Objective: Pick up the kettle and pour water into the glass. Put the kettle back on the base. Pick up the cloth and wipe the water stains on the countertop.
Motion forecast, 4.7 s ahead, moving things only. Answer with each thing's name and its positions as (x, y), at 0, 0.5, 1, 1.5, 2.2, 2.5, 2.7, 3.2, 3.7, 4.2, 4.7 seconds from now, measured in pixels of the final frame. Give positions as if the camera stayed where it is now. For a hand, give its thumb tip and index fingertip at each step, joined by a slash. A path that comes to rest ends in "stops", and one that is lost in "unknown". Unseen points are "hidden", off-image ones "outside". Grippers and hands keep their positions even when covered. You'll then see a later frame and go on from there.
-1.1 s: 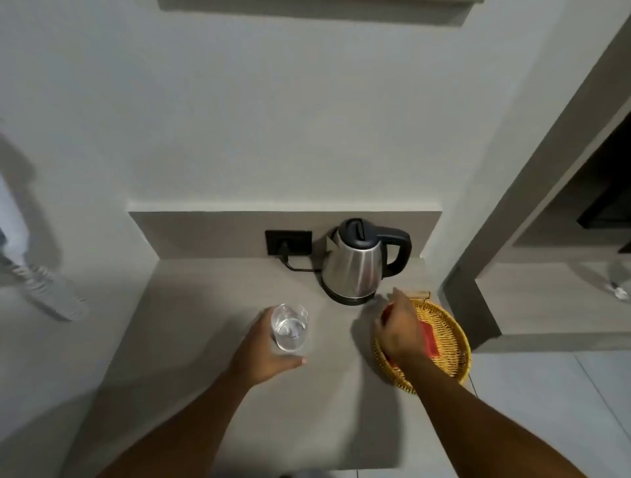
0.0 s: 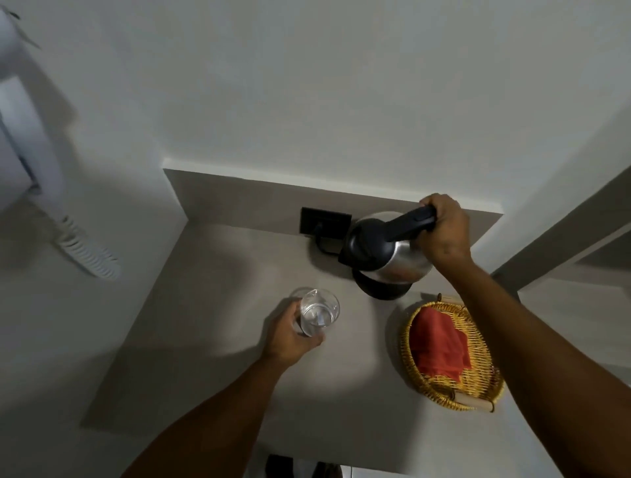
steel electric kettle with black handle: (388, 248) (357, 259) (357, 250) (356, 245) (359, 249) (359, 267) (374, 268) (383, 251) (396, 254) stops
red cloth: (438, 344) (438, 344) (438, 344) (438, 344) (438, 344) (438, 344) (438, 344) (438, 344) (438, 344) (427, 325) (432, 317)
left hand: (323, 340)/(310, 303) (322, 342)/(311, 314) (324, 342)/(312, 310) (324, 341)/(308, 305) (323, 340)/(309, 308) (324, 342)/(311, 308) (323, 340)/(311, 306) (325, 339)/(313, 302) (324, 339)/(313, 302) (325, 341)/(309, 289) (323, 343)/(298, 292)
right hand: (417, 227)/(418, 213) (358, 242)/(358, 236) (351, 238)/(348, 232) (350, 228)/(344, 223) (357, 229)/(354, 225) (368, 242)/(368, 234) (409, 249)/(403, 233) (429, 238)/(427, 227) (443, 256)/(445, 235) (413, 329)/(441, 320) (425, 317)/(445, 307)

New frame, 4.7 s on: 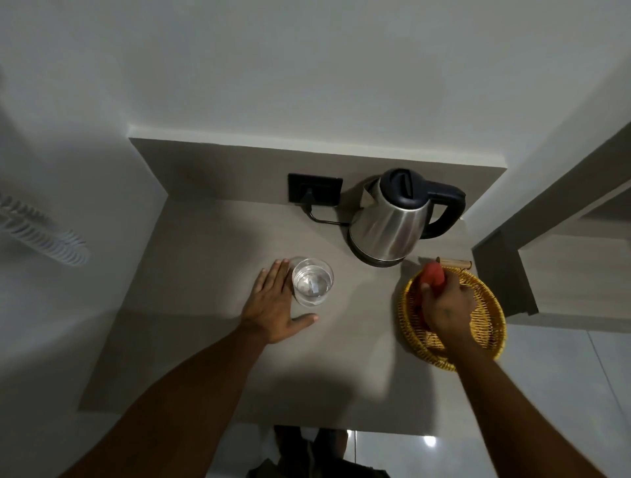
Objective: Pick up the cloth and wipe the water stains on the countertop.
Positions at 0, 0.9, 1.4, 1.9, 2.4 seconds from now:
clear drinking glass: (312, 282) (258, 254) (252, 265) (300, 279) (320, 279)
red cloth: (430, 282) (306, 262) (279, 285) (342, 277) (400, 269)
left hand: (318, 314)/(290, 264) (273, 278)/(256, 242) (268, 289)/(251, 253) (312, 303)/(298, 263) (333, 306)/(321, 262)
right hand: (423, 282)/(444, 270) (304, 273)/(312, 252) (271, 295)/(276, 273) (336, 287)/(349, 267) (392, 278)/(407, 263)

